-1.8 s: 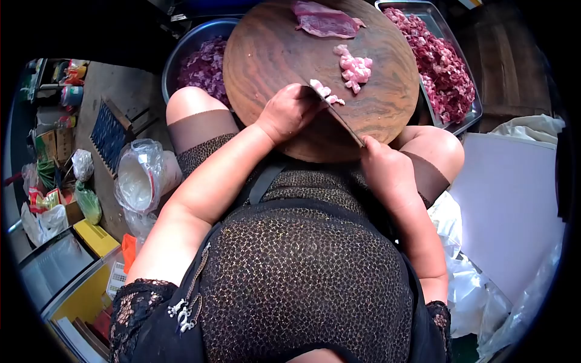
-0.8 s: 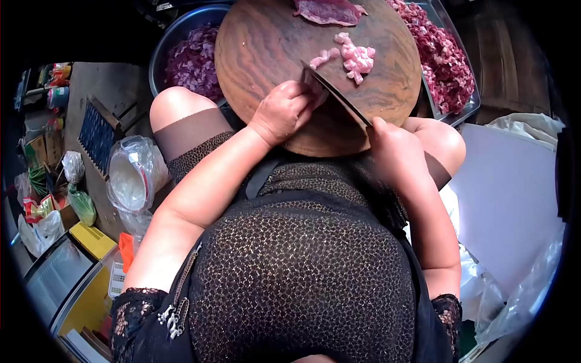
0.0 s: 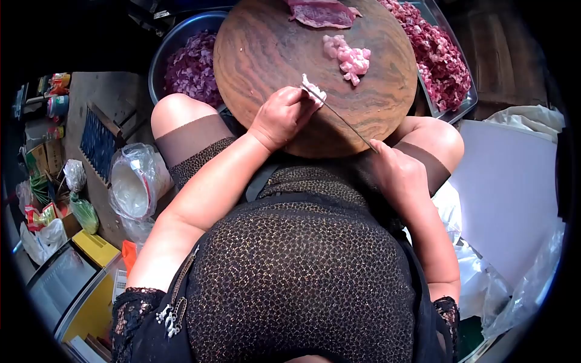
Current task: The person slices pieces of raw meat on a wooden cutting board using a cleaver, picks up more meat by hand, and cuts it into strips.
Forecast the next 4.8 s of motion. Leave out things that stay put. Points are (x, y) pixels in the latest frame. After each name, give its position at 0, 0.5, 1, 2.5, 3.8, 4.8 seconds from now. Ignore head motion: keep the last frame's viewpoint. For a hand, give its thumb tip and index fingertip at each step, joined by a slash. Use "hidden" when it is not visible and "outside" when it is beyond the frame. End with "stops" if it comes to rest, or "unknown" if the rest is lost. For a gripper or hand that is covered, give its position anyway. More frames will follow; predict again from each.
steel cleaver: (339, 117) (275, 28) (321, 118) (378, 24) (409, 30) (412, 28)
left hand: (316, 107)/(317, 100) (313, 113)/(314, 104) (308, 115)/(311, 108) (303, 85)/(296, 51) outside/(151, 5) (169, 15)/(164, 9)
right hand: (376, 156)/(378, 146) (318, 71)/(320, 66) (357, 156)/(363, 156) (398, 63)/(394, 66) (419, 63)/(419, 75) (420, 56)/(419, 67)

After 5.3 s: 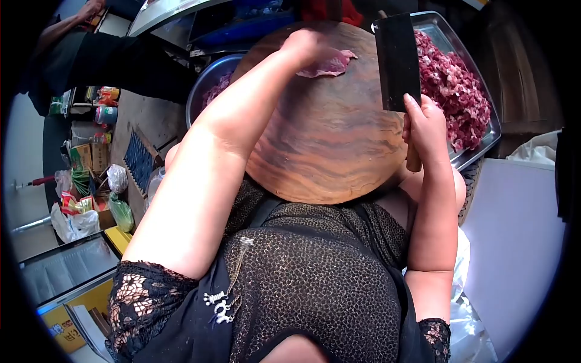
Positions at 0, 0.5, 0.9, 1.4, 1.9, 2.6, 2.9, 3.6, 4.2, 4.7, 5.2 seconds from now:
steel cleaver: (398, 64) (393, 68) (386, 68) (388, 65) (390, 75) (390, 84) (391, 83) (359, 103) (359, 100) (299, 151) (274, 140)
slab of raw meat: (329, 64) (329, 64) (329, 64) (320, 63) (309, 103) (320, 114) (328, 95) (318, 113) (308, 108) (309, 114) (301, 116)
left hand: (328, 44)/(324, 36) (237, 60)/(238, 51) (211, 77)/(213, 63) (307, 47)/(312, 46) (300, 142)/(305, 134) (314, 107)/(310, 94) (331, 78)/(332, 64) (314, 139)/(309, 97) (283, 125)/(286, 111) (279, 149)/(272, 149) (279, 149)/(277, 144)
right hand: (407, 95)/(405, 107) (403, 96)/(403, 109) (397, 97)/(401, 111) (398, 95)/(399, 109) (401, 103)/(405, 118) (399, 107)/(405, 120) (401, 107)/(404, 119) (379, 125)/(385, 132) (377, 123)/(382, 128) (333, 176)/(342, 172) (306, 159)/(317, 156)

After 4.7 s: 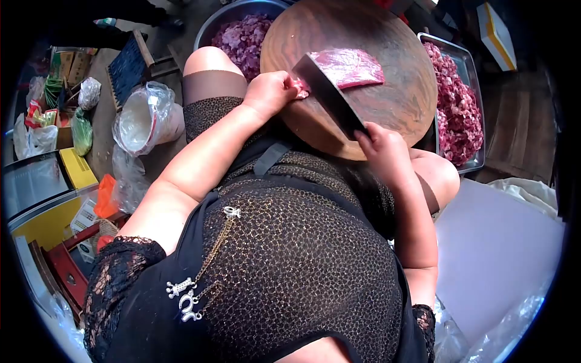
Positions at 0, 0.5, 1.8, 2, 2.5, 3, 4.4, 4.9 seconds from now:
steel cleaver: (329, 96) (305, 76) (337, 123) (338, 126) (309, 69) (390, 107) (376, 56) (401, 80)
left hand: (299, 91)/(289, 89) (300, 90)/(298, 85) (309, 114)/(301, 108) (319, 114)/(317, 110) (314, 119)/(317, 114) (303, 50)/(304, 42) (373, 82)/(379, 75) (373, 82)/(381, 74)
right hand: (358, 133)/(365, 134) (335, 106)/(345, 109) (359, 165)/(366, 168) (363, 170)/(369, 174) (335, 114)/(338, 113) (395, 144)/(394, 145) (400, 97)/(399, 99) (410, 115)/(414, 121)

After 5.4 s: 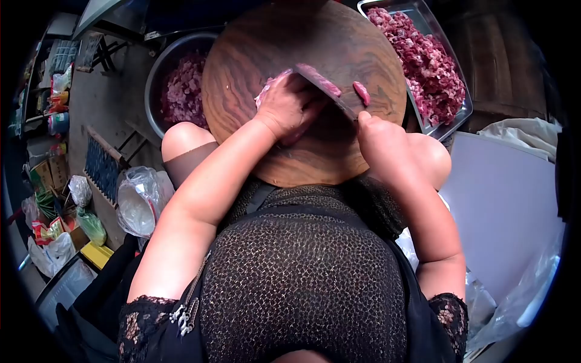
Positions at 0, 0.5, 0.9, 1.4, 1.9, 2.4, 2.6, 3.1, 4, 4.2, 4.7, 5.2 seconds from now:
steel cleaver: (326, 94) (321, 83) (331, 101) (285, 68) (361, 85) (311, 101) (311, 97) (324, 95) (320, 35) (320, 100) (312, 108) (269, 78)
slab of raw meat: (288, 95) (289, 102) (292, 94) (284, 88) (293, 99) (286, 91) (283, 88) (282, 105) (288, 102) (289, 104) (281, 94) (272, 98)
left hand: (323, 102)/(325, 90) (323, 104)/(322, 92) (317, 109)/(317, 99) (315, 110)/(320, 97) (313, 118)/(320, 101) (309, 121)/(314, 103) (310, 122)/(313, 102) (312, 125)/(315, 108) (300, 134)/(305, 120) (303, 128)/(304, 114) (303, 122)/(314, 107) (305, 121)/(310, 111)
right hand: (367, 126)/(367, 127) (366, 120)/(365, 121) (369, 133)/(372, 134) (335, 101)/(333, 102) (380, 125)/(385, 125) (361, 136)/(362, 135) (356, 129)/(357, 129) (361, 128)/(368, 129) (342, 77)/(349, 74) (358, 142)/(360, 135) (354, 141)/(357, 141) (319, 105)/(321, 106)

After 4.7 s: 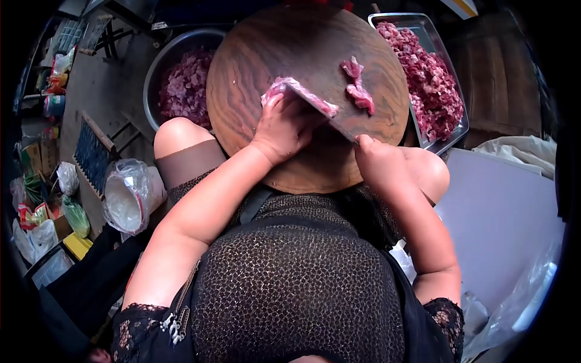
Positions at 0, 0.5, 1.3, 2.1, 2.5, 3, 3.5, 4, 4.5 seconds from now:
steel cleaver: (320, 112) (282, 77) (312, 117) (316, 109) (341, 115) (302, 118) (303, 106) (322, 119) (317, 60)
slab of raw meat: (290, 95) (282, 98) (291, 106) (291, 108) (294, 117) (284, 107) (277, 116) (284, 114) (287, 126)
left hand: (310, 126)/(323, 111) (312, 125)/(319, 114) (306, 134)/(311, 121) (303, 131)/(312, 119) (302, 140)/(309, 129) (301, 134)/(310, 120) (295, 132)/(301, 122) (299, 139)/(308, 129) (290, 146)/(293, 131)
right hand: (360, 148)/(363, 149) (329, 109)/(330, 111) (356, 153)/(360, 154) (360, 146)/(360, 145) (368, 157)/(376, 159) (350, 154)/(349, 152) (348, 138)/(349, 137) (354, 156)/(357, 153) (336, 108)/(343, 104)

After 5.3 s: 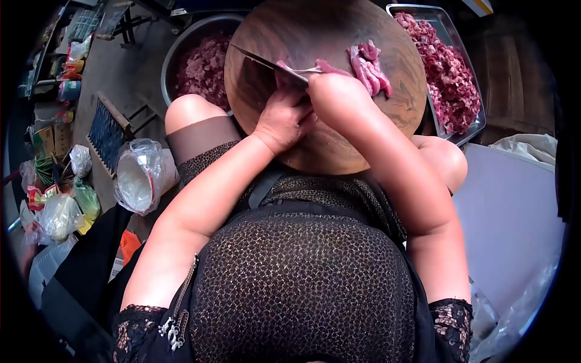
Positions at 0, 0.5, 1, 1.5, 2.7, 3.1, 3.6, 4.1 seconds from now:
steel cleaver: (269, 65) (381, 97) (320, 112) (264, 66) (262, 84) (350, 95) (318, 120) (282, 60)
slab of raw meat: (289, 79) (306, 99) (303, 96) (286, 88) (294, 90) (305, 106) stops
left hand: (314, 117)/(317, 104) (313, 118)/(317, 106) (313, 120)/(321, 109) (308, 120)/(314, 110) (305, 121)/(313, 111) (305, 127)/(311, 119) (310, 126)/(318, 120) (304, 130)/(313, 129)
right hand: (319, 96)/(321, 96) (396, 132)/(403, 135) (363, 146)/(368, 147) (308, 96)/(315, 96) (314, 108)/(311, 102) (379, 129)/(389, 132) (358, 156)/(365, 158) (318, 102)/(325, 104)

